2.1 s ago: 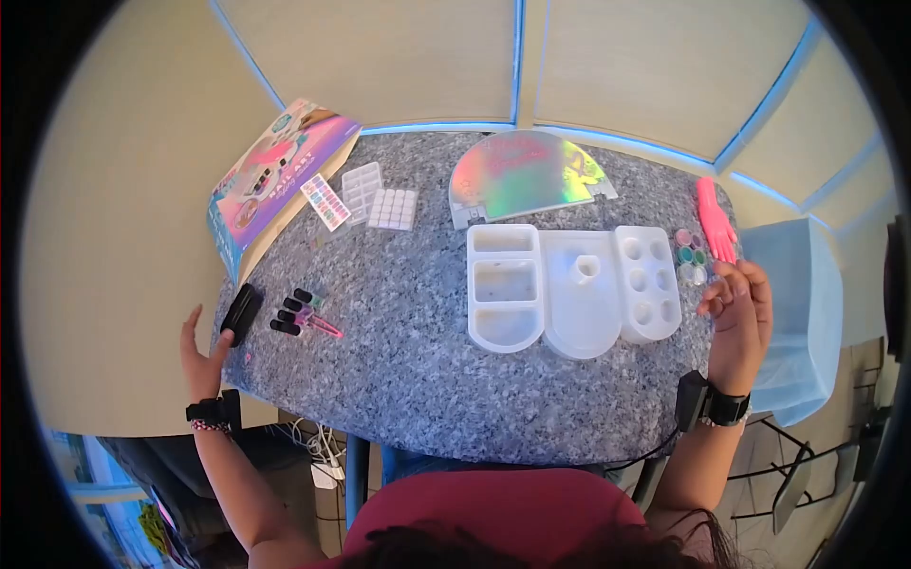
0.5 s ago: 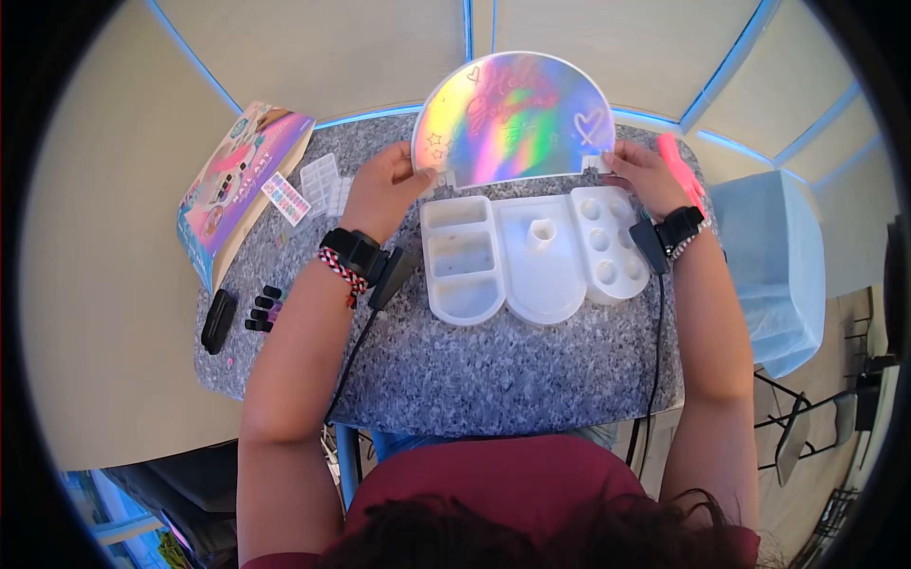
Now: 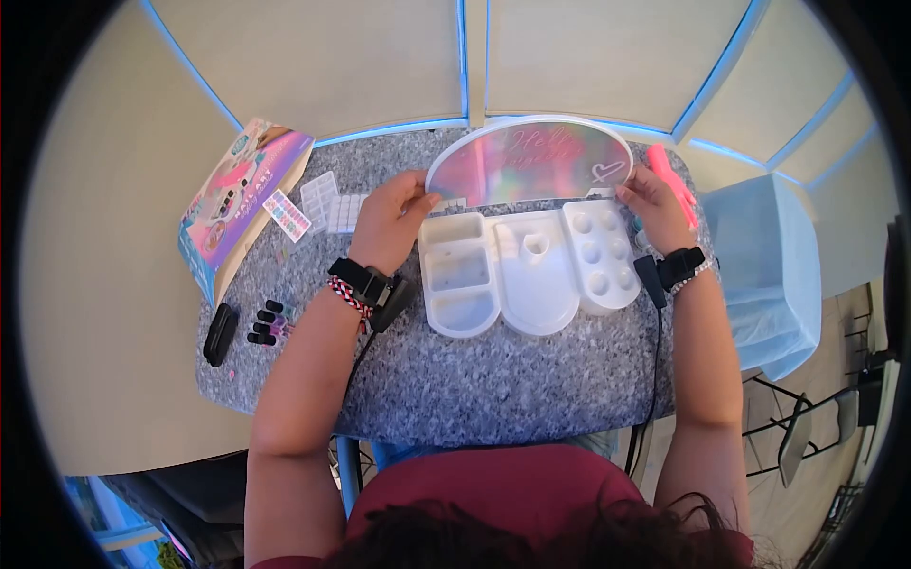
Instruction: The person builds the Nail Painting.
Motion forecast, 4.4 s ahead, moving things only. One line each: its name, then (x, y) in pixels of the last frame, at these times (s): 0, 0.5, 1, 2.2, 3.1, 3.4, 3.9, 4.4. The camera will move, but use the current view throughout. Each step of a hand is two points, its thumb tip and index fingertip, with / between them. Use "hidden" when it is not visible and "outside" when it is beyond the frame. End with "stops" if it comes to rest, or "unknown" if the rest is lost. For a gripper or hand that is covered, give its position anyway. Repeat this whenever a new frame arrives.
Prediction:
holographic semicircular backboard: (530, 161) (520, 164) (525, 185) (516, 197) stops
left hand: (433, 195)/(436, 180) (425, 196)/(431, 189) (434, 203)/(438, 190) (424, 237)/(430, 228) stops
right hand: (617, 185)/(611, 177) (611, 195)/(608, 192) (608, 204)/(610, 204) (633, 207)/(630, 188) (603, 229)/(601, 214) (653, 208)/(656, 197) (612, 226)/(616, 215) (644, 231)/(647, 213)

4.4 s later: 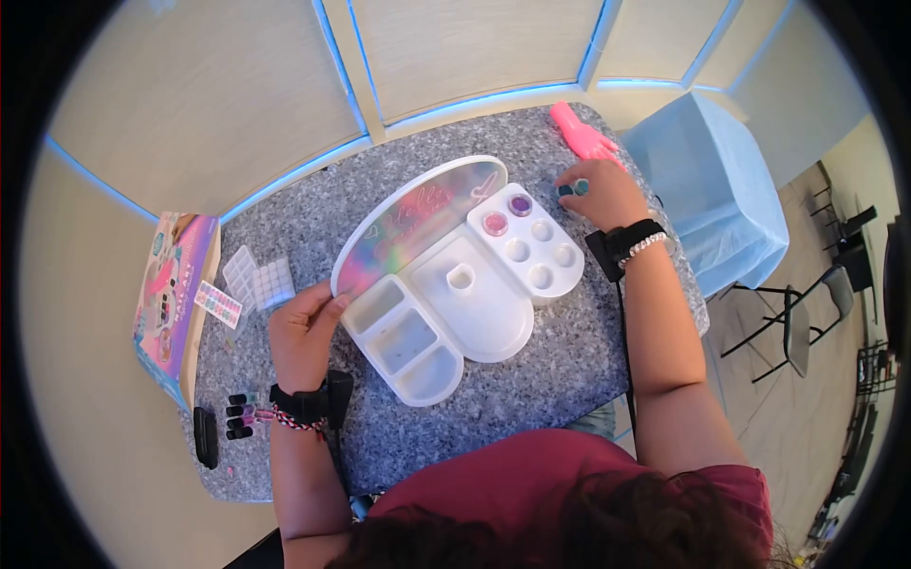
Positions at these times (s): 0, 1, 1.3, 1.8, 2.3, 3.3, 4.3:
teal glitter pot: (579, 186) (516, 248) stops
green glitter pot: hidden (582, 185) (557, 214) (543, 237) stops
silver glitter pot: hidden hidden hidden (576, 204) (546, 270) (524, 284) (524, 284)
white glitter pot: hidden hidden (583, 206) (583, 206) (590, 209) (598, 213) (566, 250)
right hand: (566, 201)/(563, 182) (582, 191)/(584, 178) (562, 226)/(563, 208) (568, 216)/(562, 194) (559, 281)/(551, 251) (606, 213)/(599, 198) (575, 257)/(563, 237)

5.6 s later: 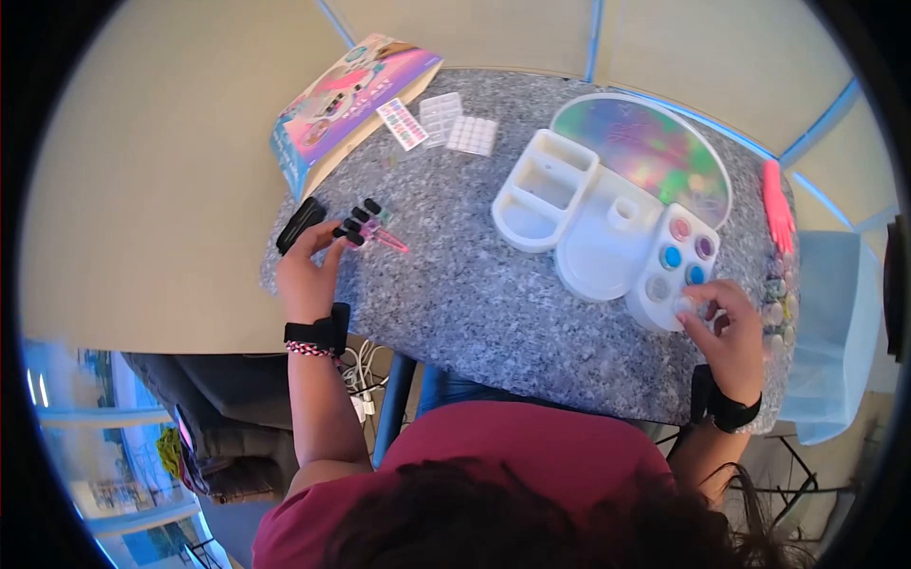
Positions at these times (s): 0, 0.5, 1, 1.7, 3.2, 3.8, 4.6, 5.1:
pink nail polish bottle: (347, 236) (492, 223) (514, 204) (507, 205) stops
purple nail polish bottle: (366, 219) (366, 219) (366, 219) (366, 219) (366, 219) (377, 182) (537, 217) (537, 217)
teal nail polish bottle: (377, 211) (377, 211) (377, 211) (377, 211) (377, 211) (377, 211) (405, 203) (428, 197)
left hand: (340, 239)/(332, 219) (471, 214)/(479, 196) (512, 207)/(523, 185) (340, 229)/(337, 216) (366, 205)/(348, 186) (371, 182)/(365, 167) (449, 184)/(439, 158) (421, 201)/(413, 184)

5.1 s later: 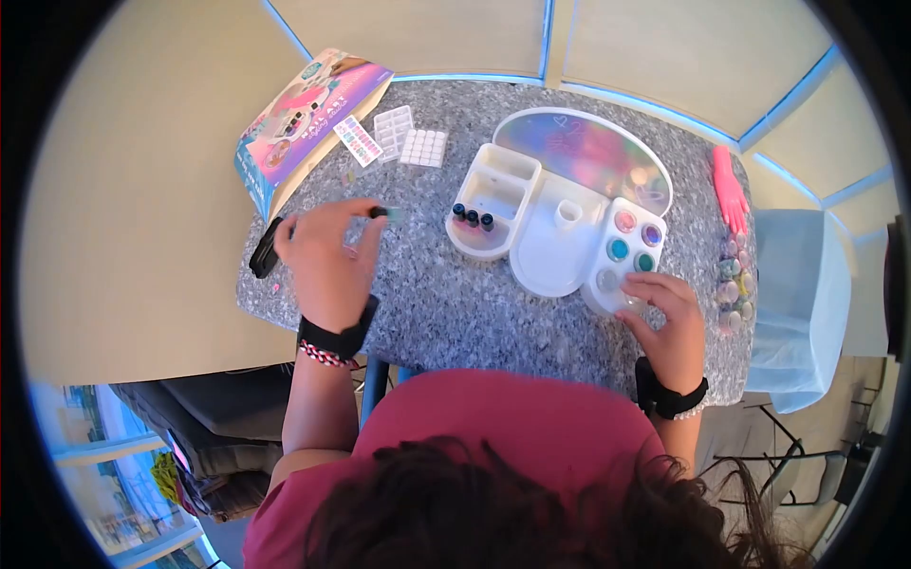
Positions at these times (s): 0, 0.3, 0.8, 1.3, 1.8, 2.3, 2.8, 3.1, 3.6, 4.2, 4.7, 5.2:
teal nail polish bottle: (384, 213) (492, 229) (498, 229) stops
clear nail polish bottle: (330, 258) (330, 258) (330, 258) (327, 257) (450, 229) (470, 228) (471, 235) stops
small pink tweezers: (356, 255) (356, 255) (356, 255) (356, 255) (356, 255) (356, 255) (356, 255) (368, 252) (487, 245) stops
left hand: (378, 219)/(370, 204) (482, 235)/(486, 219) (493, 234)/(495, 208) (327, 253)/(311, 245) (441, 227)/(440, 224) (466, 220)/(465, 214) (345, 259)/(343, 236) (361, 255)/(357, 244) (458, 236)/(455, 213) (418, 211)/(441, 196) (397, 179)/(420, 153) (645, 254)/(650, 256)
right hand: (624, 315)/(631, 286) (626, 314)/(632, 286) (624, 318)/(629, 288) (624, 316)/(630, 284) (623, 314)/(630, 283) (621, 314)/(629, 282) (621, 314)/(627, 280) (623, 296)/(628, 261) (509, 257)/(511, 248) (596, 275)/(628, 251) (750, 307)/(764, 297) (760, 310)/(761, 308)

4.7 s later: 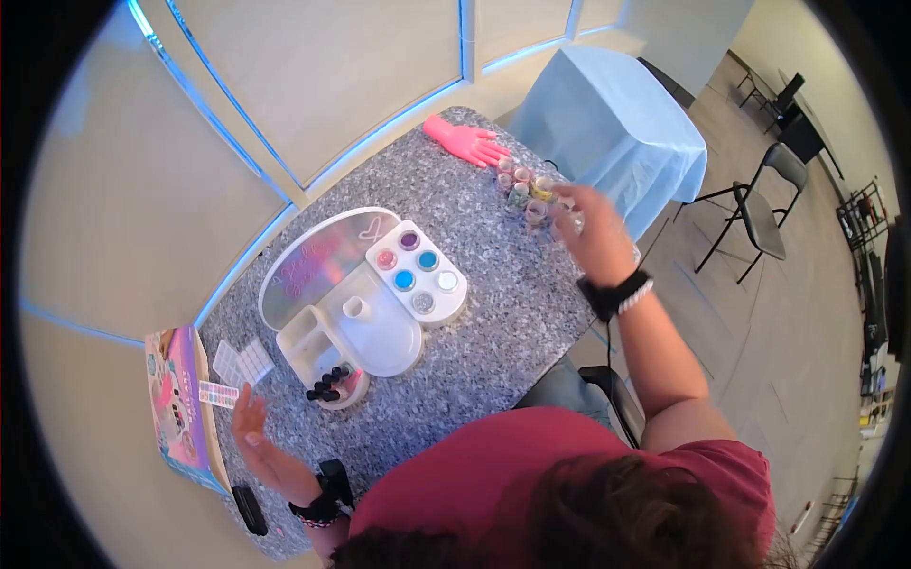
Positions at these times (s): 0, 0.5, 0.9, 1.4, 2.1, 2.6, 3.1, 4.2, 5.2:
green foil roll: (537, 213) (539, 216) (466, 319) (431, 320) (407, 327) (410, 332) (425, 336) stops
gold foil roll: (544, 189) (544, 189) (539, 184) (532, 177) (410, 341) (409, 335) (424, 339) (424, 344) (418, 339)
pink patterned foil roll: (522, 175) (522, 175) (522, 175) (522, 175) (522, 175) (522, 175) (519, 171) (422, 343) (427, 348)
left hand: (245, 426)/(244, 388) (406, 309)/(421, 296) (454, 326)/(454, 301) (414, 331)/(411, 301) (398, 342)/(376, 306) (415, 344)/(393, 306) (409, 340)/(405, 315) (411, 342)/(408, 324) (413, 344)/(407, 324)
right hand: (552, 209)/(556, 186) (559, 203)/(559, 200) (532, 208)/(527, 195) (530, 191)/(527, 158) (427, 344)/(408, 332) (426, 350)/(398, 309) (516, 176)/(512, 147) (434, 350)/(412, 344) (434, 359)/(407, 334)

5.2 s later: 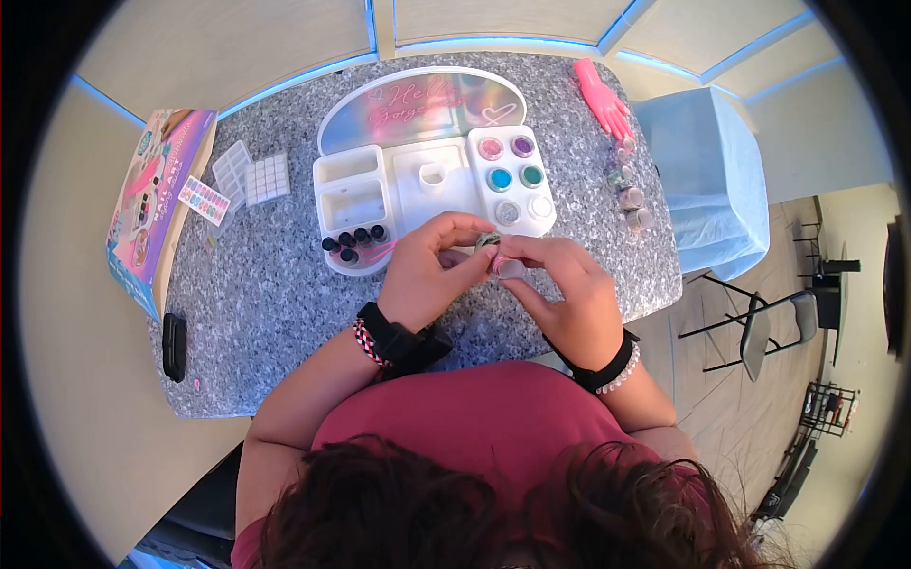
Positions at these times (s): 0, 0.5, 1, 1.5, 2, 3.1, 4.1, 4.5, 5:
green foil roll: (487, 243) (494, 231) (499, 233) (497, 236) (500, 240) (514, 279) stops
gold foil roll: (490, 248) (500, 236) (503, 240) (501, 243) (505, 247) (515, 282) stops
pink patterned foil roll: (498, 262) (506, 258) (508, 264) (504, 267) (508, 265) hidden (486, 236) (500, 219) (470, 221)
left hand: (484, 249)/(485, 225) (485, 245)/(473, 206) (485, 249)/(470, 212) (481, 249)/(471, 213) (484, 249)/(477, 213) (498, 264)/(506, 240) (484, 242)/(491, 223) (467, 223)/(478, 211) (469, 234)/(475, 209)
right hand: (512, 278)/(509, 238) (512, 276)/(538, 223) (510, 275)/(526, 250) (510, 281)/(522, 255) (518, 278)/(525, 256) (592, 217)/(593, 208) (502, 250)/(490, 211) (565, 222)/(562, 203) (478, 276)/(476, 207)

